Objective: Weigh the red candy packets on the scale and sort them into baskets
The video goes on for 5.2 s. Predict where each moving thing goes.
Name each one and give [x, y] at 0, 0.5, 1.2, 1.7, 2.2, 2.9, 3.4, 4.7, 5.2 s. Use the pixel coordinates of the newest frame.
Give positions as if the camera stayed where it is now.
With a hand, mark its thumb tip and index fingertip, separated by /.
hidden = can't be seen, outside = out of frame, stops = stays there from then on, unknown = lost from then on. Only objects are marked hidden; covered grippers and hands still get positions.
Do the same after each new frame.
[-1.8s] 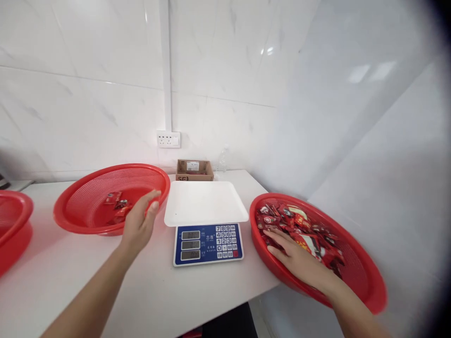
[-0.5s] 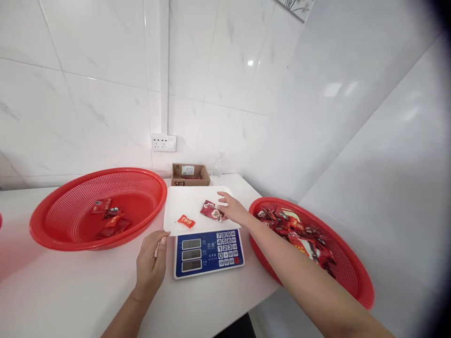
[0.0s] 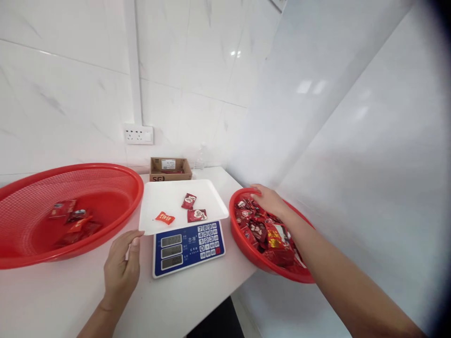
red patterned candy packet: hidden hidden hidden hidden hidden [206, 200] [192, 196] stops
maroon candy packet with round logo: hidden hidden hidden hidden hidden hidden hidden [247, 209] [202, 203]
red and yellow snack packet: [275, 236] [275, 236] [275, 236] [275, 236] [275, 236] [220, 224] [186, 237] [270, 239] [270, 239]
right hand: [253, 195]/[249, 187] [264, 209]/[260, 203] [275, 228]/[264, 216] [252, 217]/[250, 213] [249, 214]/[249, 217] [207, 206]/[208, 194] [167, 221]/[170, 210] [252, 213]/[244, 207] [212, 207]/[207, 192]

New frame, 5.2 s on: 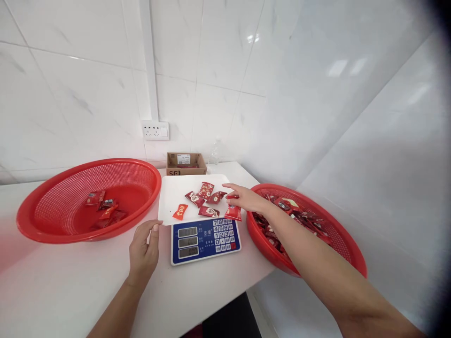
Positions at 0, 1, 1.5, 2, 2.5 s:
small orange-red candy packet: [180, 211] [194, 199] [189, 196] [185, 198] [185, 198]
red patterned candy packet: [206, 190] [206, 190] [198, 183] stops
right hand: [227, 201]/[221, 186] [188, 219]/[187, 211] [191, 202]/[190, 193] [250, 236]/[245, 220] [267, 246]/[263, 232]

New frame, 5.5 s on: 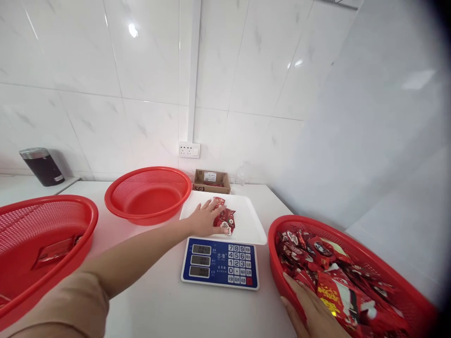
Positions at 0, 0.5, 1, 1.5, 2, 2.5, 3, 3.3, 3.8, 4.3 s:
dark red candy packet with white label: hidden [221, 207] [165, 197] [165, 192] stops
red and yellow snack packet: [335, 299] [335, 299] [335, 299] [335, 299] [335, 299] [335, 299] [347, 300] [271, 213] [198, 216] [198, 216]
left hand: [228, 232]/[226, 207] [228, 211]/[226, 206] [180, 183]/[177, 178] [244, 214]/[238, 203] [220, 201]/[227, 200] [177, 198]/[176, 190] [189, 236]/[192, 230] [189, 236]/[191, 229] [187, 234]/[188, 227] [185, 233]/[187, 227]

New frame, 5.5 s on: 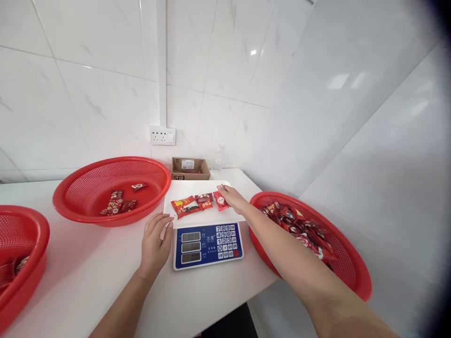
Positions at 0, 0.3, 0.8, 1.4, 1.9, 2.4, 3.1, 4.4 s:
bright red packet with white round logo: [221, 200] [220, 211] stops
dark red sugar candy packet with white label: [221, 188] [221, 187] [210, 203] [210, 205] stops
left hand: [171, 225]/[174, 219] [171, 225]/[174, 219] [170, 225]/[173, 220] [171, 225]/[174, 220] [171, 225]/[174, 219] [168, 223]/[171, 217] [171, 224]/[173, 219] [195, 211]/[195, 204]
right hand: [216, 187]/[216, 192] [217, 190]/[217, 188] [208, 196]/[205, 191] [196, 215]/[196, 215] [220, 206]/[219, 196] [269, 249]/[265, 236] [271, 253]/[267, 240] [272, 254]/[264, 240]

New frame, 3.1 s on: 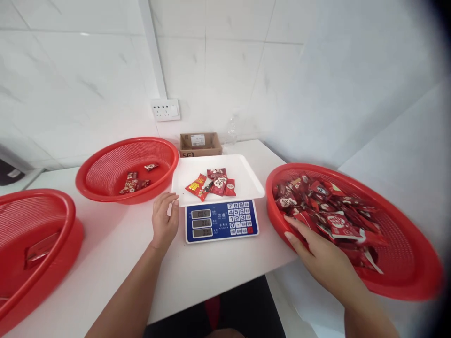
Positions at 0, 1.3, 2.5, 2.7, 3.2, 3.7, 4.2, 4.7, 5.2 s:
dark red sugar candy packet with white label: [219, 184] [219, 184] [211, 171] [211, 170] [208, 171] [205, 173] [202, 174] [174, 205] [203, 246]
left hand: [176, 203]/[179, 198] [202, 188]/[201, 182] [211, 175]/[214, 167] [214, 172]/[215, 171] [222, 181]/[223, 178] [230, 188]/[231, 188] [201, 176]/[199, 178] [182, 204]/[178, 213] [203, 241]/[209, 252]

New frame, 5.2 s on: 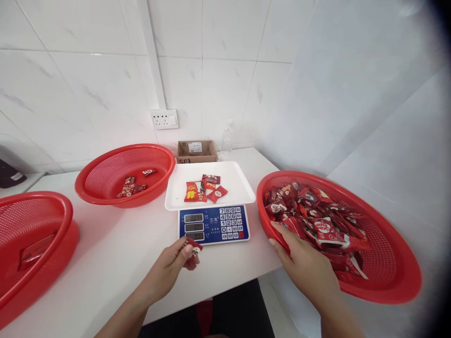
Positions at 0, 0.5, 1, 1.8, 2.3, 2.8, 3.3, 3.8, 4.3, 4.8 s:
dark red sugar candy packet with white label: [193, 248] [207, 271] [216, 283] [223, 278] [225, 285] [228, 286] [228, 285] [219, 275] [216, 273] [221, 276]
left hand: [193, 243]/[198, 254] [213, 270]/[214, 281] [221, 279]/[219, 288] [218, 283]/[208, 296] [222, 298]/[205, 306] [221, 300]/[214, 312] [221, 294]/[212, 309] [209, 283]/[202, 297] [206, 281]/[197, 295] [214, 290]/[208, 300]
right hand: [276, 239]/[272, 224] [241, 274]/[237, 270] [214, 289]/[220, 301] [218, 276]/[220, 291] [215, 293]/[223, 300] [215, 283]/[221, 301] [218, 283]/[220, 293] [215, 281]/[212, 282] [209, 284]/[211, 288] [213, 275]/[221, 294]

